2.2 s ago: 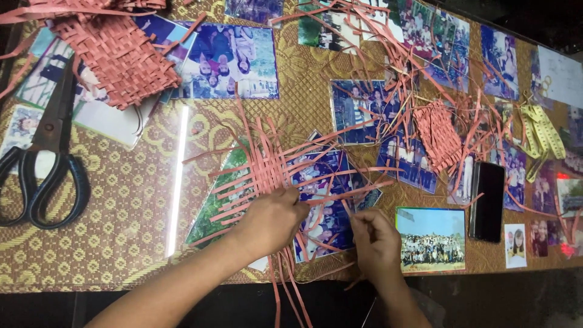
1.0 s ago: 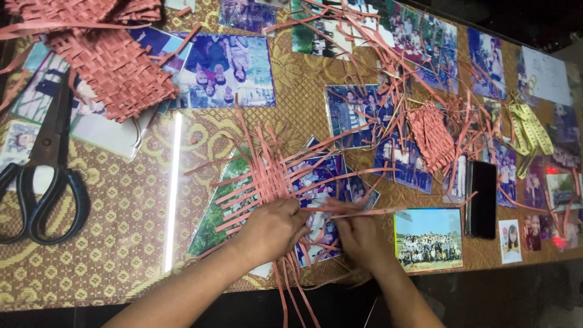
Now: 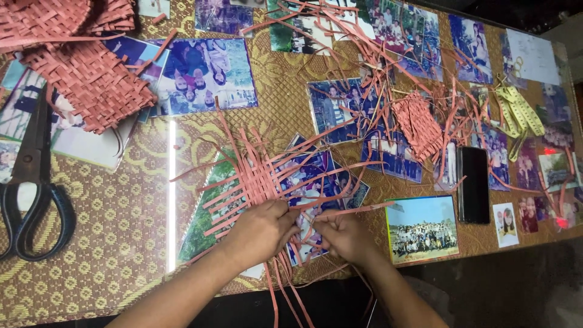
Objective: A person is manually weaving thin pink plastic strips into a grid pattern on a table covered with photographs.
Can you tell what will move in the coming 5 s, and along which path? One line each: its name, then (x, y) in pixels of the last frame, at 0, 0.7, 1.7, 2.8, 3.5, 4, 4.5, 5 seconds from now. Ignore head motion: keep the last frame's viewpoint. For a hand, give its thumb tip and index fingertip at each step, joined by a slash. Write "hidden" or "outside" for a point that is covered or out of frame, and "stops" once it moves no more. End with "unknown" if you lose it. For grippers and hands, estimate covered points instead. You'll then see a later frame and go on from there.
pink plastic strip weaving with loose ends: (261, 191) (262, 192) (263, 195) (271, 195) stops
left hand: (297, 229)/(296, 216) (296, 223)/(293, 215) (286, 201)/(300, 197) (293, 212)/(290, 206) (294, 210)/(293, 207) (289, 215)/(300, 203) (290, 202)/(300, 202) (291, 203)/(291, 206)
right hand: (319, 225)/(315, 231) (312, 224)/(303, 221) (307, 223)/(307, 216) (302, 216)/(308, 224) (307, 218)/(307, 224) (303, 214)/(303, 222) (302, 213)/(303, 219) (310, 215)/(304, 215)

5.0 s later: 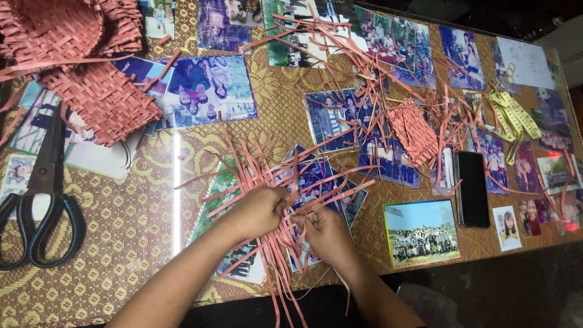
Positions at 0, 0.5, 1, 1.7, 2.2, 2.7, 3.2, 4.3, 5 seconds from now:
pink plastic strip weaving with loose ends: (264, 202) (267, 202) (268, 203) (268, 203) (268, 203) (269, 203) (262, 203) (257, 196) (256, 193)
left hand: (283, 208)/(283, 211) (270, 217)/(289, 210) (284, 197)/(288, 187) (267, 192)/(273, 192) (266, 190)/(273, 193) (272, 192)/(280, 186) (271, 194)/(267, 189) (282, 207)/(273, 192) (283, 214)/(279, 191)
right hand: (301, 218)/(296, 219) (318, 239)/(316, 232) (308, 234)/(304, 225) (305, 236)/(301, 226) (305, 236)/(300, 227) (304, 233)/(300, 224) (302, 232)/(301, 235) (302, 179)/(281, 180) (289, 185)/(279, 180)

